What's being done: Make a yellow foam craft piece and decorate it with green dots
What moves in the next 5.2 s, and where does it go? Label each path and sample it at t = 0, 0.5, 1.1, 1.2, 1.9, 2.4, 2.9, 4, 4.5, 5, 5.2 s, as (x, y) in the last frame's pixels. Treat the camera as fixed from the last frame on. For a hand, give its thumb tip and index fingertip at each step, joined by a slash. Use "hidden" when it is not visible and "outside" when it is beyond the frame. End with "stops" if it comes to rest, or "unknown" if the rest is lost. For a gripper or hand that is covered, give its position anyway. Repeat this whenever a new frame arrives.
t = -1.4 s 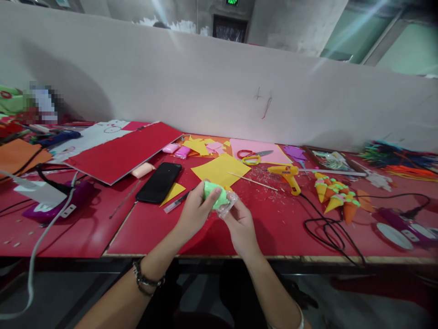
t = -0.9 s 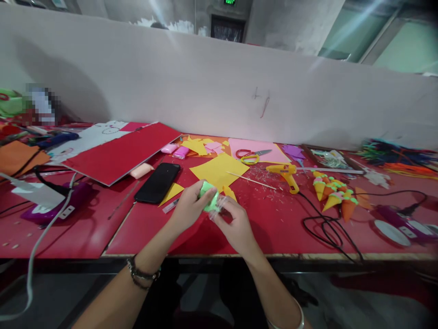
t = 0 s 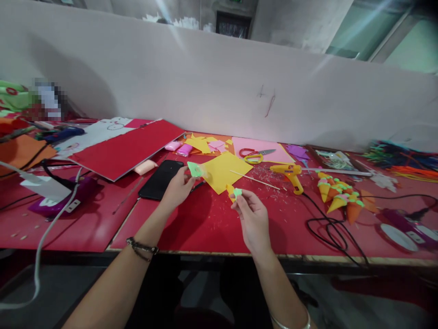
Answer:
small green clay ball: (237, 193) hidden hidden hidden hidden (217, 205) hidden hidden hidden hidden hidden
left hand: (198, 177)/(195, 169) (222, 184)/(232, 183) unknown
right hand: (239, 196)/(238, 192) (228, 203)/(219, 195) (202, 218)/(205, 188) (208, 213)/(215, 184) (215, 211)/(211, 192) (221, 207)/(216, 202) (211, 215)/(209, 201) (194, 226)/(201, 188) (197, 223)/(203, 188) (202, 217)/(205, 185) (209, 211)/(212, 183)

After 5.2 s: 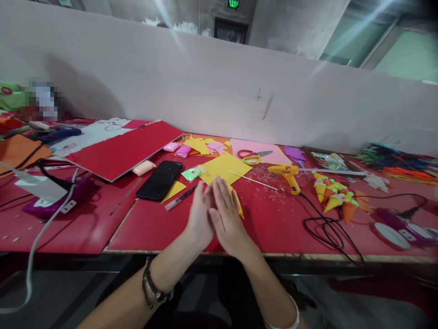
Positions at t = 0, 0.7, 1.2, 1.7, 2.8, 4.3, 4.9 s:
yellow foam cone: (237, 202) (237, 202) (237, 202) (237, 202) (237, 202) (219, 193) (219, 194)
small green clay ball: hidden hidden hidden (195, 173) (195, 171) (193, 175) (208, 176)
left hand: (206, 183)/(221, 178) (225, 188)/(243, 191) (223, 188)/(229, 196) (200, 173)/(207, 179) (198, 171)/(199, 178) (193, 169)/(203, 167) (206, 176)/(211, 171)
right hand: (209, 210)/(212, 182) (220, 201)/(215, 190) (224, 197)/(214, 194) (260, 185)/(238, 180) (248, 189)/(245, 191) (223, 201)/(218, 189) (227, 200)/(220, 196)

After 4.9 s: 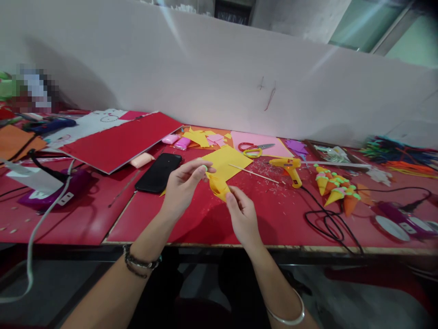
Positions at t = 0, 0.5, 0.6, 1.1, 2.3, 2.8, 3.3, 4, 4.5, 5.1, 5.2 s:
green clay packet in clear plastic: (190, 165) (190, 165) (190, 165) (190, 165) (190, 165) (190, 165) (190, 165) (194, 165) (196, 169) (220, 181) (218, 182)
yellow foam cone: (219, 186) (221, 185) (221, 185) (221, 185) (220, 189) (220, 193) (219, 195) (228, 185) (231, 185) (230, 176) (230, 176)
small green clay ball: (207, 168) (207, 170) (208, 170) (211, 171) hidden hidden hidden (218, 176) (219, 176) hidden hidden
left hand: (206, 168)/(211, 162) (206, 168)/(209, 164) (206, 168)/(209, 166) (210, 169)/(215, 168) (209, 168)/(223, 175) (208, 168)/(223, 177) (203, 166)/(220, 168) (197, 176)/(193, 163) (198, 171)/(193, 170) (216, 188)/(225, 169) (217, 189)/(224, 167)
right hand: (227, 193)/(220, 189) (229, 192)/(223, 188) (229, 193)/(223, 188) (229, 194)/(223, 188) (224, 197)/(220, 189) (219, 201)/(219, 186) (216, 203)/(215, 186) (232, 195)/(231, 184) (233, 196)/(235, 183) (231, 190)/(231, 179) (231, 190)/(231, 180)

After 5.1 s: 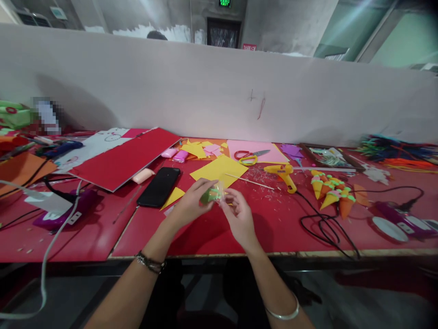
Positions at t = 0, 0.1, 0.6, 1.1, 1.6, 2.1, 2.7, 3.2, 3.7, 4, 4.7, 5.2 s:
green clay packet in clear plastic: (214, 194) (212, 195) (208, 200) (211, 206) (209, 204) (198, 199) (180, 202) stops
yellow foam cone: (231, 201) (231, 201) (231, 201) (231, 201) (231, 201) (231, 201) (231, 201) (221, 199) (228, 199) (221, 185) (222, 198) (213, 193)
small green clay ball: hidden hidden hidden (215, 186) (215, 186) (215, 186) (215, 186) (220, 182) (225, 177) (228, 174) (228, 187) (218, 174)
left hand: (211, 200)/(218, 181) (213, 201)/(217, 179) (217, 209)/(220, 188) (220, 215)/(223, 196) (218, 209)/(220, 196) (206, 202)/(210, 183) (216, 204)/(216, 194) (225, 205)/(219, 205) (223, 206)/(222, 204) (218, 201)/(217, 204) (235, 209)/(231, 212) (221, 192)/(223, 200)
right hand: (224, 202)/(224, 191) (224, 202)/(224, 191) (222, 203)/(213, 200) (216, 209)/(210, 206) (218, 205)/(215, 205) (223, 199)/(222, 196) (230, 195)/(229, 193) (227, 198)/(224, 195) (235, 192)/(233, 188) (246, 189)/(243, 186) (235, 193)/(232, 188) (233, 193)/(233, 193)

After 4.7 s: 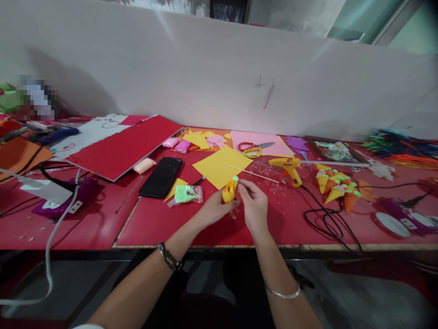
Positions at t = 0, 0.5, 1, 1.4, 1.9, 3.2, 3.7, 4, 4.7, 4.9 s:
green clay packet in clear plastic: (187, 194) (187, 194) (187, 194) (187, 194) (187, 194) (187, 194) (187, 194) (187, 194) (203, 190) (204, 188)
yellow foam cone: (229, 190) (219, 185) (219, 186) (221, 187) (221, 187) (225, 189) (226, 189) (223, 186) (196, 181) (202, 173)
small green clay ball: (235, 179) (225, 166) (224, 166) (226, 167) (228, 168) (233, 170) (234, 170) (232, 167) (202, 169) (208, 163)
left hand: (241, 202)/(237, 205) (228, 184)/(229, 192) (224, 181)/(231, 191) (225, 182)/(231, 192) (225, 182)/(231, 193) (227, 184)/(229, 201) (227, 184)/(229, 201) (223, 180)/(230, 192) (204, 189)/(202, 188) (210, 183)/(206, 185)
right hand: (241, 186)/(239, 180) (240, 185)/(239, 186) (240, 185)/(239, 182) (242, 185)/(240, 181) (246, 184)/(243, 181) (236, 188)/(236, 184) (236, 188)/(236, 185) (244, 185)/(240, 180) (210, 192)/(203, 187) (215, 182)/(207, 180)

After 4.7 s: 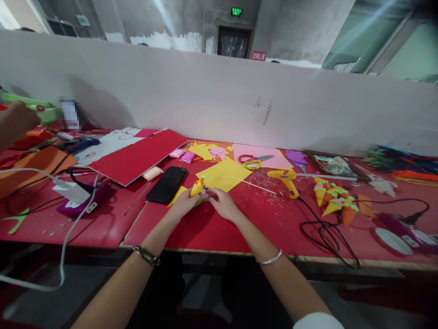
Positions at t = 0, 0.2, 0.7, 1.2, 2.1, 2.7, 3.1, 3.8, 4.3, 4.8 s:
green clay packet in clear plastic: (203, 196) (205, 195) (218, 185) (218, 185) (221, 185) (221, 186) (220, 186) stops
yellow foam cone: (198, 187) (203, 181) (216, 170) (218, 171) (219, 171) (220, 172) (218, 171) (214, 168) stops
small green clay ball: (204, 177) (209, 172) (221, 161) (224, 162) (225, 163) (226, 163) (225, 162) (220, 161) (218, 157) (219, 157)
left hand: (205, 196)/(203, 195) (210, 191)/(207, 193) (221, 180)/(219, 180) (221, 182)/(221, 182) (222, 182)/(222, 183) (226, 179)/(222, 183) (225, 179)/(221, 182) (222, 175)/(220, 177) stops
right hand: (210, 199)/(204, 194) (215, 190)/(209, 188) (222, 185)/(220, 188) (220, 187)/(220, 193) (224, 182)/(225, 183) (226, 178)/(225, 177) (227, 175)/(226, 176) (228, 176)/(227, 173) (230, 173)/(231, 179) (231, 172)/(236, 181)

